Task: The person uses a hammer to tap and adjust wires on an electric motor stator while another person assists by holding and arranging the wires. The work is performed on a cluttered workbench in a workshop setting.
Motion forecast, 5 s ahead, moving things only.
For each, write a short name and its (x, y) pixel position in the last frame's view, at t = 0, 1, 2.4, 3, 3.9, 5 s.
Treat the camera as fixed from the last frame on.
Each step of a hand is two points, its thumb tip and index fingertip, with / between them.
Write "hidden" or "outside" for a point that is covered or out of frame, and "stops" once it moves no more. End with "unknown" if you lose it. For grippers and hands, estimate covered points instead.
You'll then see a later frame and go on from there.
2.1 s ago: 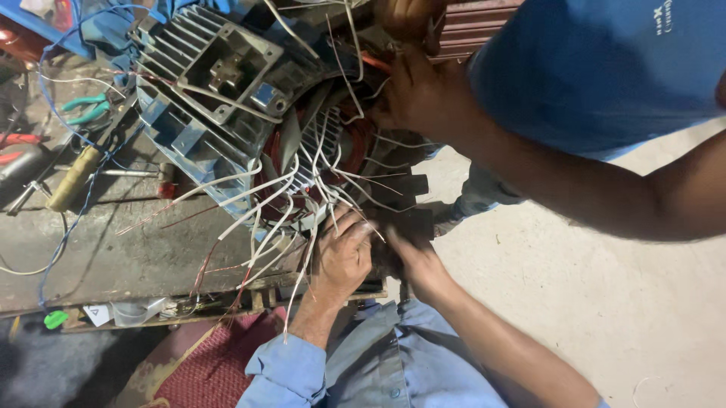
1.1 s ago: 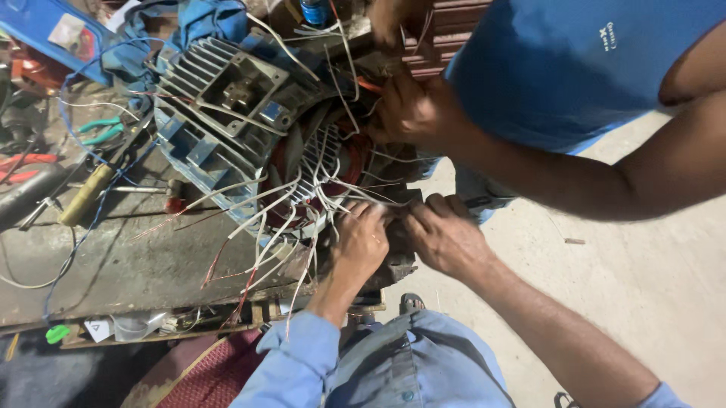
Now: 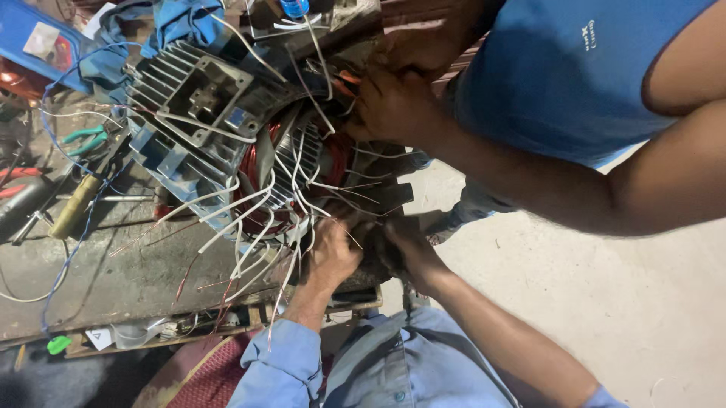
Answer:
dark flat metal scraper blade: (403, 272) (408, 276) (406, 288) (405, 277) (424, 281) (389, 275)
left hand: (363, 234)/(362, 216) (364, 238)/(370, 216) (345, 241)/(348, 222) (345, 238)/(349, 220) (352, 235)/(355, 229) (354, 234)/(350, 225)
right hand: (391, 230)/(386, 245) (391, 236)/(387, 226) (375, 253)/(370, 247) (379, 246)/(370, 237) (396, 249)/(391, 237) (388, 261)/(385, 235)

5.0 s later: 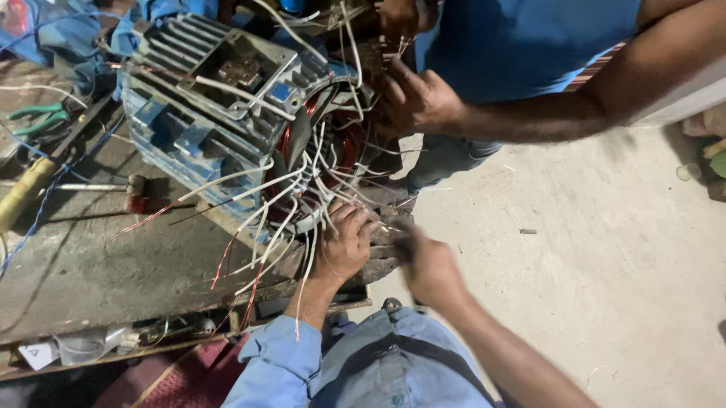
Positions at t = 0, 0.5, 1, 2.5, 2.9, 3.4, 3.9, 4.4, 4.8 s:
dark flat metal scraper blade: (407, 263) (399, 247) (450, 260) (417, 227) (469, 232) (443, 218) (395, 261) (423, 219) (439, 246)
left hand: (367, 224)/(366, 214) (373, 225)/(370, 214) (379, 224)/(369, 212) (377, 228)/(378, 224) (369, 222)/(367, 216) (368, 224)/(376, 218) stops
right hand: (405, 249)/(402, 223) (401, 239)/(400, 220) (437, 243)/(435, 218) (404, 241)/(408, 232) (453, 219)/(448, 221) (409, 247)/(416, 235) (394, 225)/(390, 234) (384, 238)/(394, 227) (433, 240)/(424, 233)

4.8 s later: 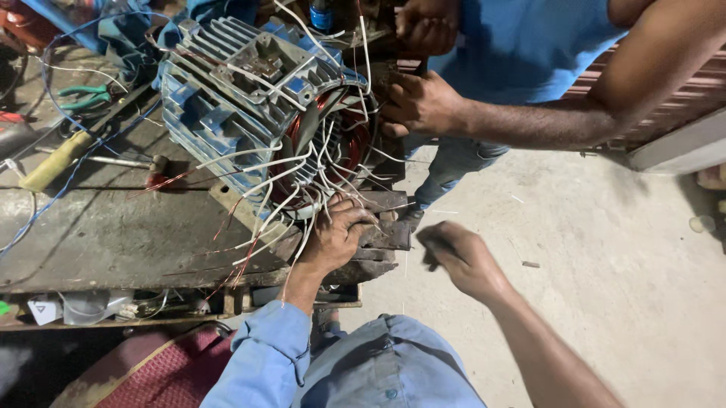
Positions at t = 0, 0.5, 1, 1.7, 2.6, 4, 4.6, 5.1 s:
dark flat metal scraper blade: (433, 252) (445, 293) (405, 248) (446, 265) (396, 246) (395, 235) (395, 262) (487, 309)
right hand: (428, 245)/(421, 238) (406, 255)/(404, 259) (403, 237)/(405, 231) (428, 244)/(428, 236) (385, 248)/(388, 243) (378, 234)/(378, 239) (390, 221)/(383, 235) (485, 277)/(471, 275)

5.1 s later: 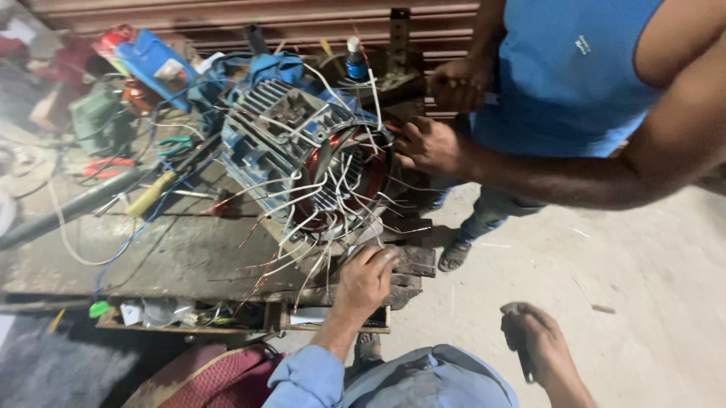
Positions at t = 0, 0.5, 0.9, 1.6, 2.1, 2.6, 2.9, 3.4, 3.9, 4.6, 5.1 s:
dark flat metal scraper blade: (521, 347) (508, 328) (505, 329) (501, 346) (500, 350) (490, 346) (477, 349) (426, 338) (406, 340) (409, 321) (402, 331)
left hand: (395, 262)/(395, 253) (374, 241)/(374, 228) (399, 187)/(390, 176) (373, 259)/(328, 233) (389, 277)/(369, 249) (378, 235)/(376, 214) (367, 242)/(371, 231) (355, 267)/(364, 247) (353, 268)/(363, 249) (352, 266)/(362, 252) (361, 262)/(363, 253)
right hand: (518, 311)/(503, 309) (501, 308)/(492, 306) (502, 310)/(492, 308) (497, 324)/(490, 322) (495, 329)/(487, 329) (485, 331)/(478, 330) (474, 334)/(467, 332) (419, 325)/(415, 322) (396, 281)/(393, 277) (384, 274)/(378, 270) (397, 298)/(398, 270)

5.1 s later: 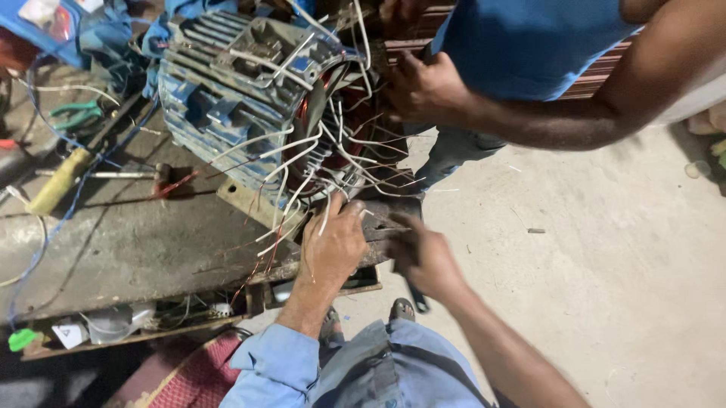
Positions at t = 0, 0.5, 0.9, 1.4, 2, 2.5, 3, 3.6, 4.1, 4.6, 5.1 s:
dark flat metal scraper blade: (411, 280) (455, 278) (466, 295) (461, 303) (395, 292) (472, 315) (476, 294) (430, 239) (345, 214) (383, 222) (387, 236)
left hand: (361, 217)/(359, 207) (360, 216)/(362, 208) (357, 217)/(364, 205) (328, 224)/(339, 203) (336, 229)/(348, 210) (328, 226)/(330, 202) (310, 198)/(304, 182) (338, 204)/(347, 190) (301, 212)/(329, 195) (308, 202)/(327, 190) (315, 203)/(323, 196)
right hand: (399, 249)/(396, 220) (425, 233)/(416, 223) (427, 257)/(422, 258) (434, 257)/(426, 251) (362, 241)/(357, 236) (461, 276)/(458, 269) (461, 257)/(452, 257) (416, 225)/(408, 208) (328, 209)/(343, 201) (380, 217)/(396, 209) (351, 186)/(363, 196)

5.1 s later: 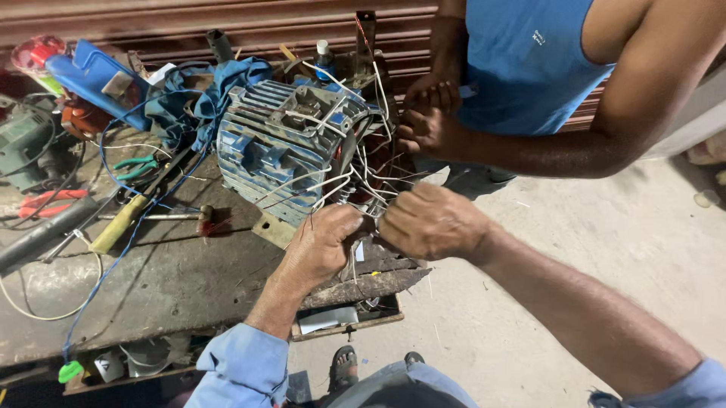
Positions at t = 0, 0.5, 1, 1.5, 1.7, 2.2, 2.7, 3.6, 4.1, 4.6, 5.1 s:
dark flat metal scraper blade: (421, 255) (423, 267) (412, 240) (418, 257) (421, 265) (428, 282) (451, 313) (417, 283) (375, 256) (370, 252) hidden
left hand: (357, 229)/(364, 222) (356, 229)/(372, 217) (354, 235)/(370, 224) (354, 232)/(369, 221) (352, 234)/(368, 219) (354, 240)/(369, 223) (354, 245)/(366, 225) (348, 246)/(362, 222) (352, 236)/(359, 222) (355, 233)/(358, 220) (352, 227)/(355, 217)
right hand: (388, 213)/(399, 220) (403, 258)/(412, 257) (418, 248)/(426, 239) (424, 265)/(433, 267) (396, 249)/(390, 252) (419, 266)/(415, 249) (421, 268)/(415, 255) (382, 248)/(377, 249) (383, 256)/(385, 236) (385, 258)/(385, 226) (389, 258)/(390, 227)

